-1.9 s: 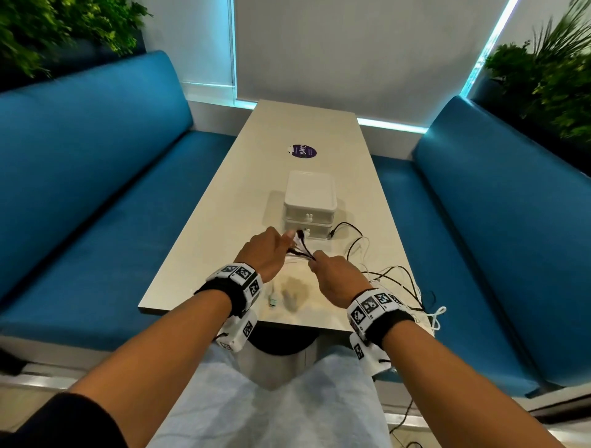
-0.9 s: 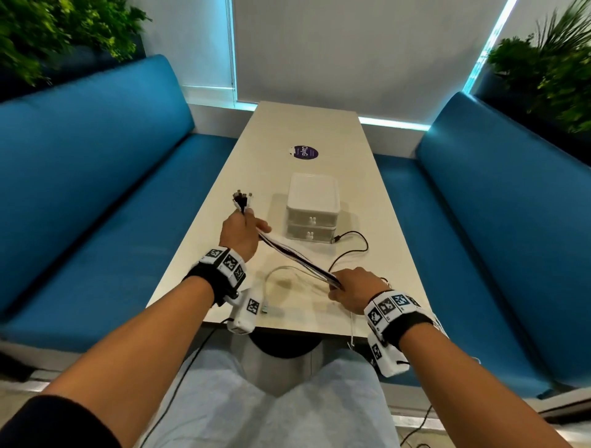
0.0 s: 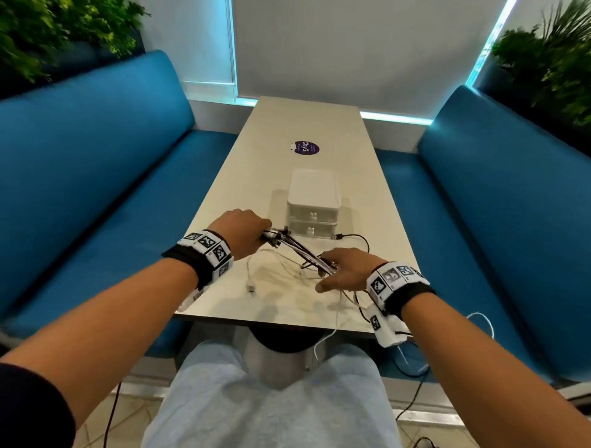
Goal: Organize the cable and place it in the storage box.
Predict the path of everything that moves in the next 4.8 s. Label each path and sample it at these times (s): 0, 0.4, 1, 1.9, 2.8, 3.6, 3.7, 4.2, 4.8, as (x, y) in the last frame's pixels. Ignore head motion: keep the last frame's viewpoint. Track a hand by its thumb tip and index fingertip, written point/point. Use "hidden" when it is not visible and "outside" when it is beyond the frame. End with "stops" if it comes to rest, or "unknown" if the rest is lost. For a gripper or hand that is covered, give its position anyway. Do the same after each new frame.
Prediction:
bundle of black and white cables: (305, 254) (306, 252) (332, 245) (312, 269) (306, 273) (310, 272) (304, 269) (310, 275) (325, 275)
left hand: (265, 233)/(259, 234) (251, 221)/(245, 224) (253, 215)/(247, 221) (238, 273)/(226, 272) stops
right hand: (317, 288)/(316, 266) (323, 294)/(331, 277) (381, 283)/(386, 284) (388, 259)/(383, 250) (332, 253)/(353, 269) (341, 262)/(342, 245) (315, 272)/(320, 254) (336, 283)/(354, 298) (256, 298)/(279, 290)

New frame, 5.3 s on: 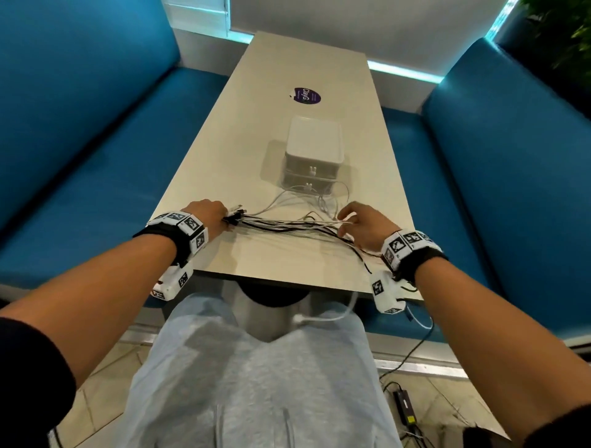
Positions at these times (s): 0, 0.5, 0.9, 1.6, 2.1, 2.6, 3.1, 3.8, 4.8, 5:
bundle of black and white cables: (305, 225) (324, 233) (313, 230) (324, 236) (320, 235) (307, 228) (311, 199) (332, 190) (336, 167) (336, 168)
left hand: (231, 225)/(217, 223) (231, 223)/(214, 224) (231, 224)/(215, 225) (232, 223)/(216, 223) (230, 224)/(215, 222) (230, 223)/(215, 223) (216, 165)/(200, 173) (214, 134)/(198, 147) (305, 160)/(303, 158) (289, 141)/(281, 141)
right hand: (342, 228)/(338, 224) (405, 247)/(423, 227) (334, 221)/(340, 202) (423, 250)/(430, 258) (419, 226)/(418, 229) (316, 254)/(326, 223) (404, 244)/(397, 245) (463, 282)/(462, 277) (320, 186)/(338, 146) (338, 197)/(343, 201)

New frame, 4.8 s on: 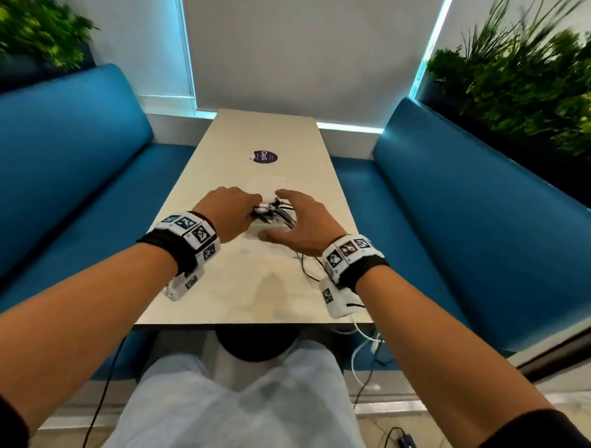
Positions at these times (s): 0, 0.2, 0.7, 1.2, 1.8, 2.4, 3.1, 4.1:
bundle of black and white cables: (280, 214) (280, 215) (305, 219) (298, 222) (300, 238) (281, 235) (246, 260) (257, 255)
left hand: (252, 211)/(251, 210) (235, 198)/(230, 199) (214, 172)/(208, 175) (191, 146)/(182, 155) (221, 185)/(216, 188) (257, 226)/(254, 227) (225, 201)/(220, 222) (250, 264)/(244, 264)
right hand: (264, 231)/(278, 197) (287, 239)/(292, 242) (386, 274)/(394, 283) (396, 301)/(402, 309) (393, 317)/(403, 269) (274, 252)/(289, 210) (258, 271)/(273, 272) (262, 261)/(267, 259)

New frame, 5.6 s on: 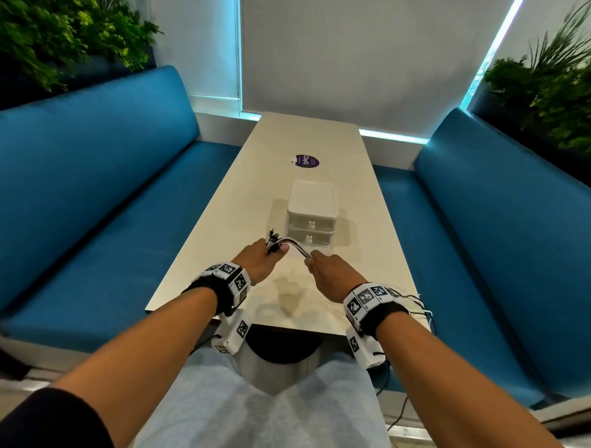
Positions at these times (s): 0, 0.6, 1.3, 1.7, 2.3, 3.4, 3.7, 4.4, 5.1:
bundle of black and white cables: (289, 243) (293, 250) (288, 227) (272, 217) (283, 262) (301, 262) (296, 254) (289, 250) (286, 245)
left hand: (288, 243)/(273, 258) (309, 250)/(303, 267) (302, 217)/(297, 244) (281, 209)/(280, 228) (303, 267)/(274, 275) (293, 263)/(287, 258) (281, 255)/(277, 254) (301, 262)/(281, 267) (302, 263)/(299, 254)
right hand: (307, 259)/(313, 269) (299, 286)/(295, 285) (294, 287)/(300, 290) (291, 285)/(299, 290) (303, 286)/(318, 296) (318, 263)/(330, 269) (316, 254)/(326, 256) (313, 245)/(318, 250) (293, 230)/(273, 244)

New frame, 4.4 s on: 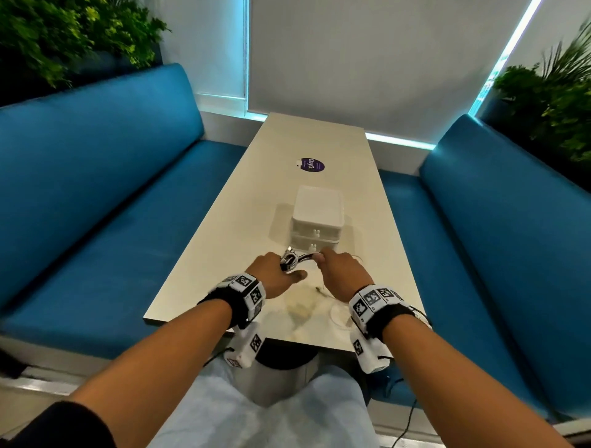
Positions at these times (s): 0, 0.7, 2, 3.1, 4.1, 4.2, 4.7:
bundle of black and white cables: (293, 260) (291, 256) (282, 210) (261, 196) (252, 212) (265, 217) (271, 206)
left hand: (305, 273)/(284, 278) (306, 275)/(303, 266) (294, 213)/(290, 215) (274, 197)/(268, 200) (261, 214)/(255, 211) (277, 221)/(272, 216) (285, 211)/(279, 218)
right hand: (318, 256)/(323, 261) (299, 242)/(277, 256) (312, 288)/(323, 290) (367, 314)/(388, 312) (342, 287)/(367, 246) (324, 289)/(344, 244) (283, 267)/(284, 275)

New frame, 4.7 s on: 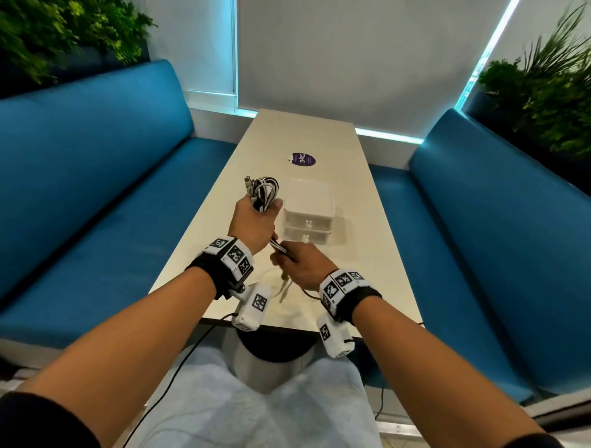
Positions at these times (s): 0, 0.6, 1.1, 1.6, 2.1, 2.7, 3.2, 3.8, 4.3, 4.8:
bundle of black and white cables: (263, 196) (286, 234) (292, 265) (295, 266) (296, 253) (270, 224) (290, 233) (291, 235) (295, 214) (289, 233)
left hand: (277, 201)/(271, 208) (301, 250)/(290, 241) (278, 282)/(284, 274) (296, 283)/(288, 283) (289, 260)/(283, 260) (271, 232)/(261, 235) (302, 250)/(290, 255) (305, 250)/(296, 248) (309, 227)/(301, 239) (299, 247)/(288, 249)
right hand: (276, 256)/(278, 263) (294, 282)/(301, 285) (301, 286)/(297, 285) (299, 274)/(298, 270) (305, 274)/(312, 262) (317, 266)/(315, 267) (303, 268)/(303, 263) (288, 268)/(292, 259) (302, 271)/(301, 283) (291, 279)/(293, 280)

